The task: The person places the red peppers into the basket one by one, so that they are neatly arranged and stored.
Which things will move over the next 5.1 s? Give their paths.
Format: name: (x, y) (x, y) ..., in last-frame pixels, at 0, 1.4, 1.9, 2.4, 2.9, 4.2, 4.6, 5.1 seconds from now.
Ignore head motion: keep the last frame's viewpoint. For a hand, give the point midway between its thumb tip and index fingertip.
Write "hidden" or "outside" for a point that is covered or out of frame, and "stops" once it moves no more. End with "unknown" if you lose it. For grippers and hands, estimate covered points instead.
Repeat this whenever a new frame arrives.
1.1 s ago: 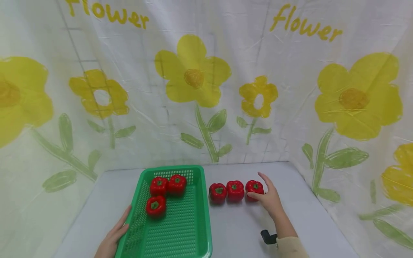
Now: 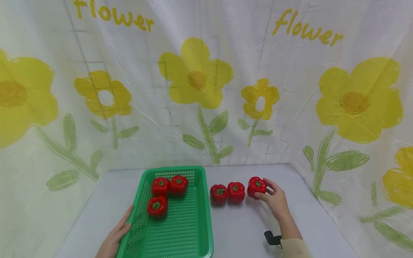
red bell pepper: (257, 188) (242, 174) (229, 174) (214, 173) (202, 174) (180, 184) (178, 191) (176, 197)
right hand: (258, 185) (243, 172) (229, 172) (214, 171) (202, 172) (179, 183) (178, 191) (175, 197)

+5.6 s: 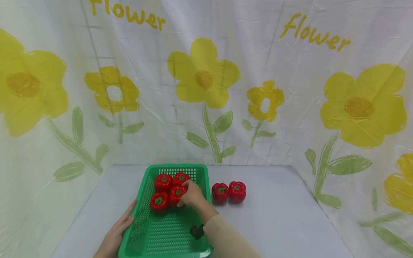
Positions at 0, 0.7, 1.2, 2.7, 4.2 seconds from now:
right hand: (177, 196) (178, 197) (180, 190) (216, 171) (236, 189)

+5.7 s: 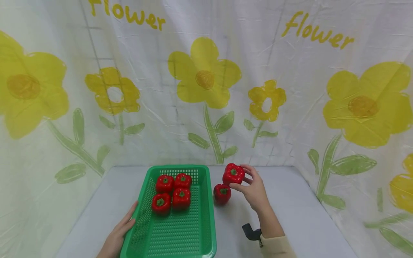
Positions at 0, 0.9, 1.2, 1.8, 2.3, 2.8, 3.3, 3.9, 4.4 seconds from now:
red bell pepper: (234, 176) (213, 173) (201, 175) (184, 186) (169, 197) (161, 208) (158, 218) (157, 226) (156, 229)
right hand: (233, 174) (212, 171) (200, 173) (182, 184) (167, 197) (158, 208) (156, 216) (155, 228) (154, 232)

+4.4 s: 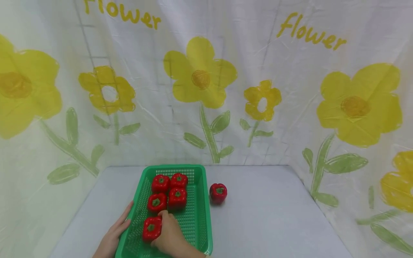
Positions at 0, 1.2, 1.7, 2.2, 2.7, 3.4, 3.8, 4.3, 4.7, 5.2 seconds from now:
red bell pepper: (218, 193) (218, 193) (218, 193) (218, 193) (218, 193) (218, 193) (218, 193) (219, 192) (221, 191) (224, 186)
right hand: (150, 232) (155, 221) (164, 202) (191, 184) (210, 179) (218, 182) (217, 188) (217, 191) (219, 190) (221, 184)

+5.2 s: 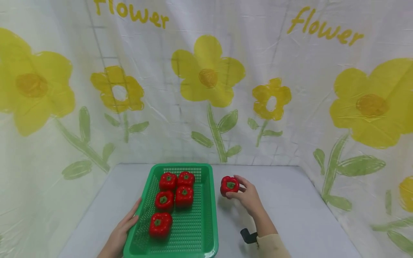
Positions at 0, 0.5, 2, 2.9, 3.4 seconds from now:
red bell pepper: (230, 186) (227, 181) (189, 212) (182, 220) (182, 221)
right hand: (227, 184) (225, 179) (184, 210) (179, 223) (179, 223)

